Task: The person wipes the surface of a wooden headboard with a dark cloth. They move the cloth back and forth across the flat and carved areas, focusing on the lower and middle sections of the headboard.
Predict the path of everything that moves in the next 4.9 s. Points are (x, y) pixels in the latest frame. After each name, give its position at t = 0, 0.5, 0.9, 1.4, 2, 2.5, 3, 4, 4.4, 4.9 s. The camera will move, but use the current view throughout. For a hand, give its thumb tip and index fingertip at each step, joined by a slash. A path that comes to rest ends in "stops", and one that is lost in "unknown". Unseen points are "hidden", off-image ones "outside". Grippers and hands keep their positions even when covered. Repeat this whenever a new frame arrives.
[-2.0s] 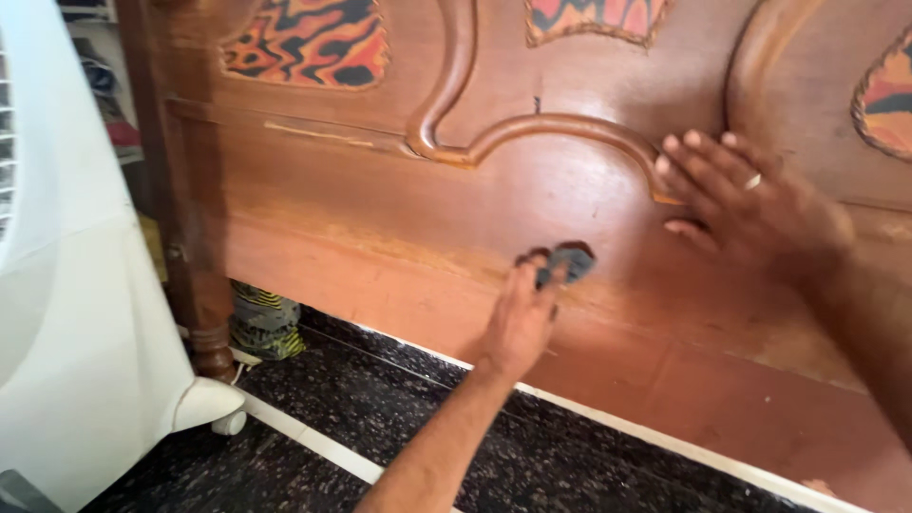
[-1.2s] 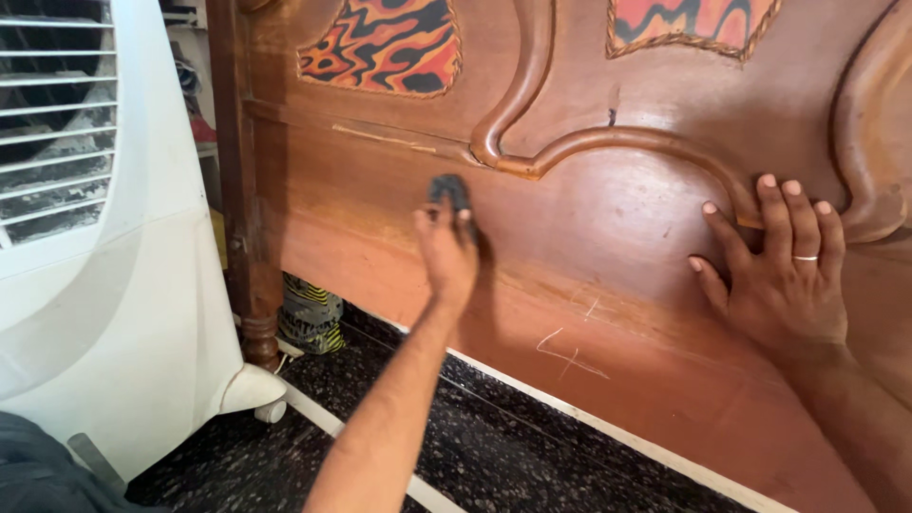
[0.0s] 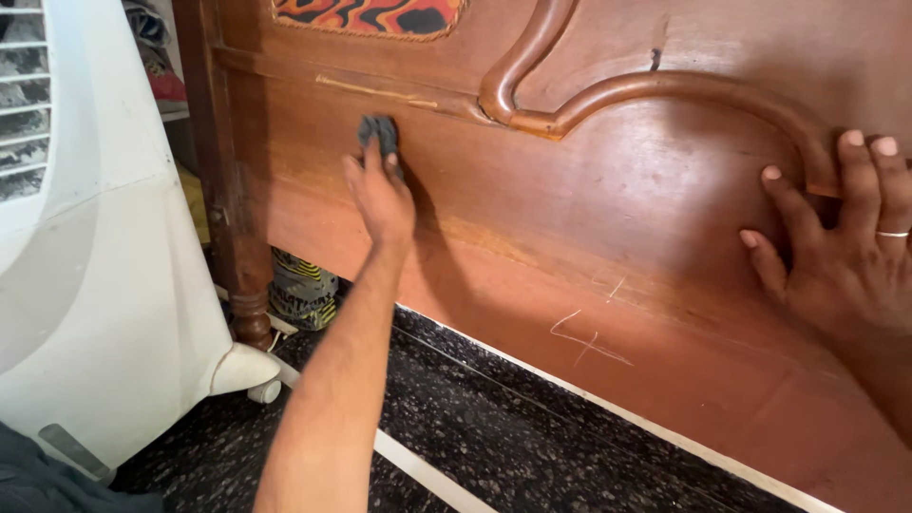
dark grey cloth: (379, 138) (559, 228) (421, 172) (544, 178) (753, 229) (754, 234) (763, 242) (758, 247) (761, 249) (766, 244)
left hand: (390, 161)/(378, 138) (537, 263)/(553, 221) (436, 186)/(421, 169) (556, 213)/(544, 176) (737, 225)/(725, 188) (658, 283)/(705, 145) (642, 303)/(692, 156) (640, 307)/(689, 163) (644, 306)/(685, 164) (643, 199)/(615, 46)
right hand: (750, 233)/(782, 173) (756, 240)/(788, 178) (752, 234)/(779, 171) (748, 235)/(775, 174) (720, 288)/(737, 218) (738, 280)/(746, 222) (747, 285)/(754, 226) (741, 289)/(748, 232) (746, 292)/(753, 235) (759, 291)/(747, 241)

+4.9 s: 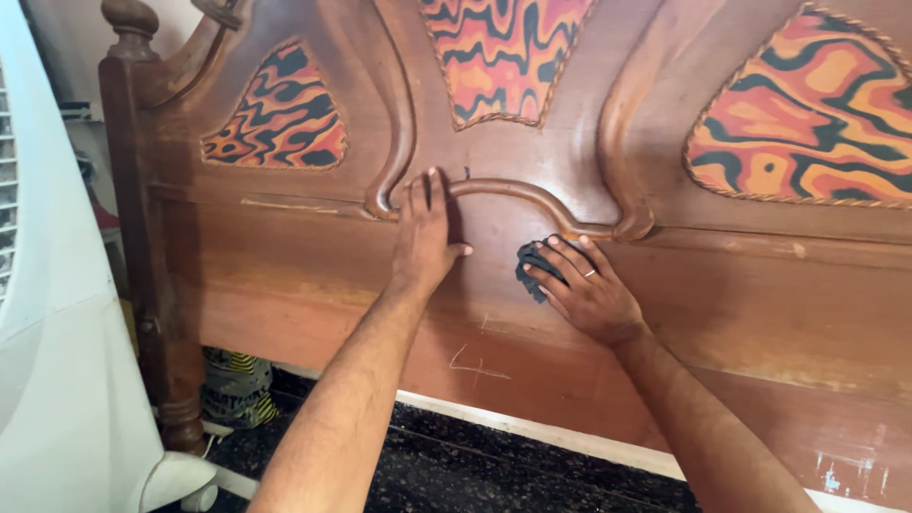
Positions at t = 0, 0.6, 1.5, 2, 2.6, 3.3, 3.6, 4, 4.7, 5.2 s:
dark grey cloth: (543, 266) (559, 251) (560, 254) (565, 258) (563, 291) (548, 252) (538, 250) (616, 267) (700, 173) outside
left hand: (474, 251)/(431, 168) (536, 292)/(524, 183) (560, 264)/(544, 189) (563, 262)/(549, 189) (559, 281)/(555, 208) (547, 254)/(543, 202) (535, 254)/(538, 198) (521, 259)/(533, 199) (521, 252)/(525, 198) (521, 253)/(525, 197)
right hand: (549, 295)/(531, 266) (556, 274)/(571, 231) (669, 433)/(677, 385) (729, 403)/(745, 358) (752, 434)/(768, 383) (602, 368)/(587, 320) (524, 279)/(532, 236) (630, 293)/(621, 268) (694, 187)/(702, 157) outside

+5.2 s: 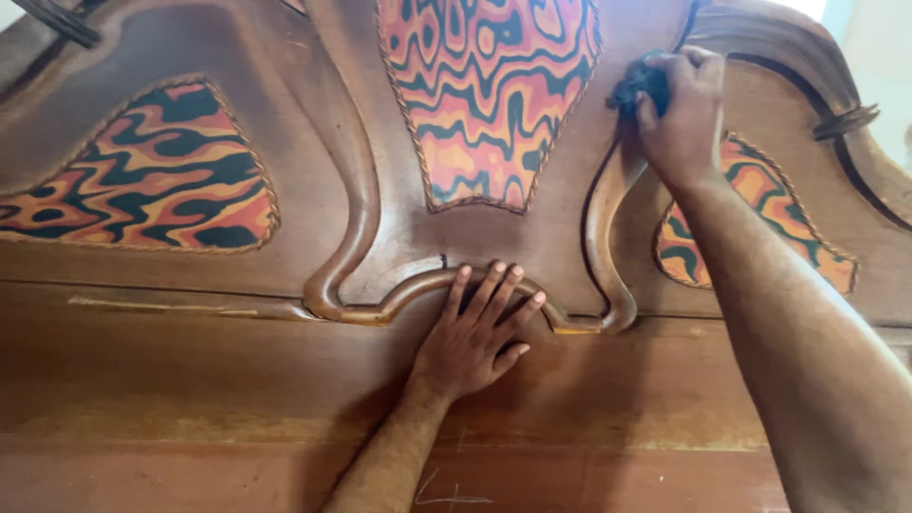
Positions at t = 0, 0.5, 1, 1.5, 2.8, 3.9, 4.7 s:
dark grey cloth: (644, 90) (556, 172) (566, 286) (560, 361) (610, 378) (756, 384) (563, 205)
left hand: (530, 350)/(541, 292) (531, 347)/(542, 291) (503, 392)/(544, 302) (456, 457)/(474, 338) (449, 450)/(472, 345) (431, 406)/(468, 338) (442, 409)/(464, 338)
right hand: (651, 99)/(655, 67) (566, 197)/(559, 162) (585, 303)/(567, 275) (576, 387)/(553, 358) (573, 411)/(578, 374) (702, 403)/(738, 368) (537, 259)/(541, 218)

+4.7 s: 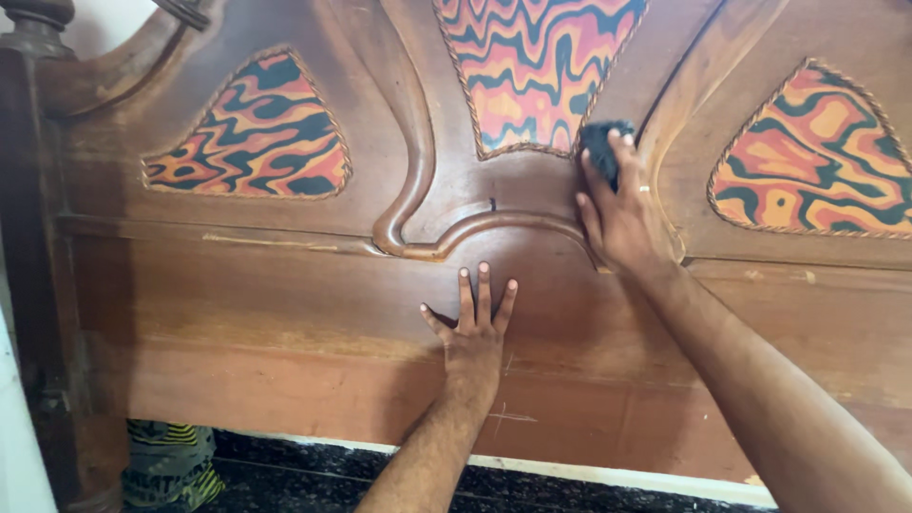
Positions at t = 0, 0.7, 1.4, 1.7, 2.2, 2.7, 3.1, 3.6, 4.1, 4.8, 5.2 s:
dark grey cloth: (604, 150) (556, 180) (483, 60) (543, 59) (465, 47) (400, 90) (417, 168) (399, 233) (443, 250) (302, 225) (376, 170)
left hand: (494, 345)/(512, 282) (570, 265)/(567, 234) (496, 86)/(498, 50) (551, 99)/(563, 58) (461, 76)/(476, 48) (398, 117)/(402, 68) (405, 200)/(426, 158) (402, 262)/(417, 228) (442, 280)/(463, 244) (306, 239)/(298, 206) (371, 183)/(369, 158)
right hand: (578, 205)/(582, 164) (575, 196)/(570, 151) (563, 191)/(583, 140) (564, 189)/(577, 142) (564, 187)/(572, 142) (561, 190)/(569, 147) (553, 200)/(560, 159) (545, 210)/(552, 168) (539, 212)/(546, 173) stops

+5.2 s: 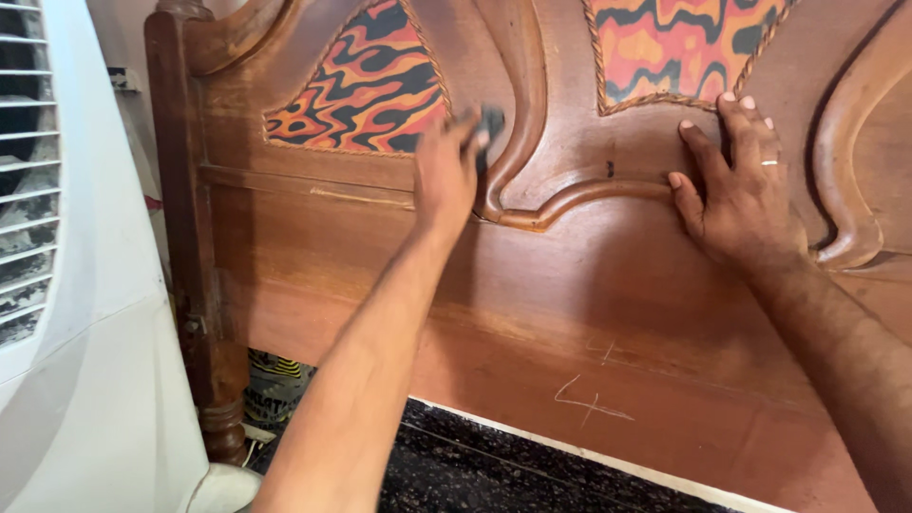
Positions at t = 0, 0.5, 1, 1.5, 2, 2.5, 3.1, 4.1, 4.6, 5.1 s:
dark grey cloth: (482, 124) (489, 90) (497, 154) (500, 156) (506, 154) (502, 157) (505, 154) (476, 236) (376, 225) (399, 226)
left hand: (475, 138)/(475, 110) (484, 105)/(490, 75) (518, 175)/(496, 140) (531, 186)/(496, 150) (533, 186)/(501, 145) (532, 182)/(496, 147) (530, 180)/(498, 143) (483, 276)/(492, 236) (382, 245)/(377, 231) (402, 233)/(394, 223)
right hand: (672, 177)/(690, 130) (670, 182)/(689, 135) (668, 185)/(704, 125) (655, 225)/(677, 163) (625, 273)/(626, 222) (624, 271)/(625, 219) stops

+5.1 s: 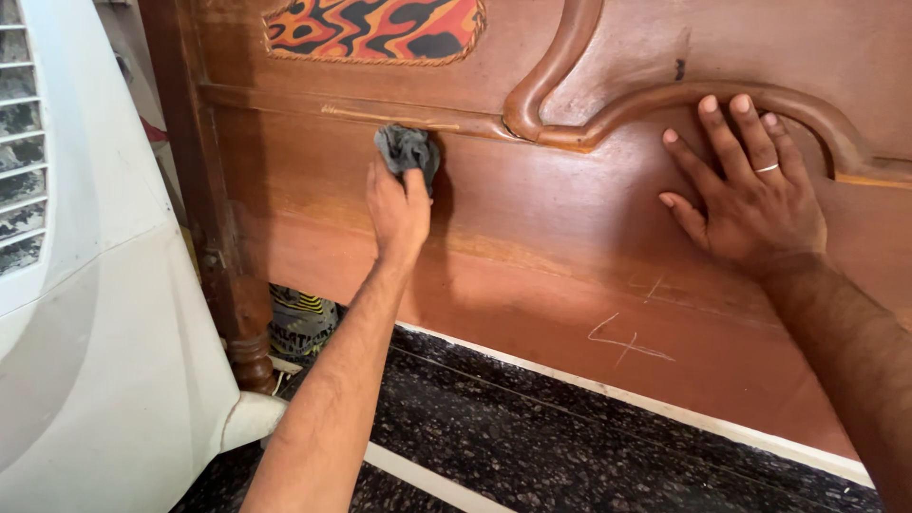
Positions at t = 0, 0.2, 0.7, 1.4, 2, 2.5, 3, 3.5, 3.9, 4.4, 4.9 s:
dark grey cloth: (409, 152) (398, 147) (452, 170) (360, 172) (571, 197) (395, 187) (413, 173) (332, 165) (290, 149) (366, 146) (577, 193)
left hand: (413, 160)/(403, 149) (407, 145)/(404, 145) (482, 192)/(463, 152) (387, 165)/(346, 147) (612, 234)/(595, 165) (410, 207)/(384, 164) (436, 186)/(412, 146) (358, 178)/(313, 141) (313, 145)/(260, 136) (390, 156)/(344, 124) (583, 232)/(571, 172)
right hand: (667, 195)/(675, 138) (669, 195)/(676, 136) (673, 193)/(682, 134) (669, 193)/(677, 136) (678, 192)/(689, 135) (675, 195)/(685, 138) (675, 195)/(687, 134) (683, 195)/(694, 141) (659, 193)/(670, 141) (653, 190)/(663, 135) (667, 194)/(676, 140)

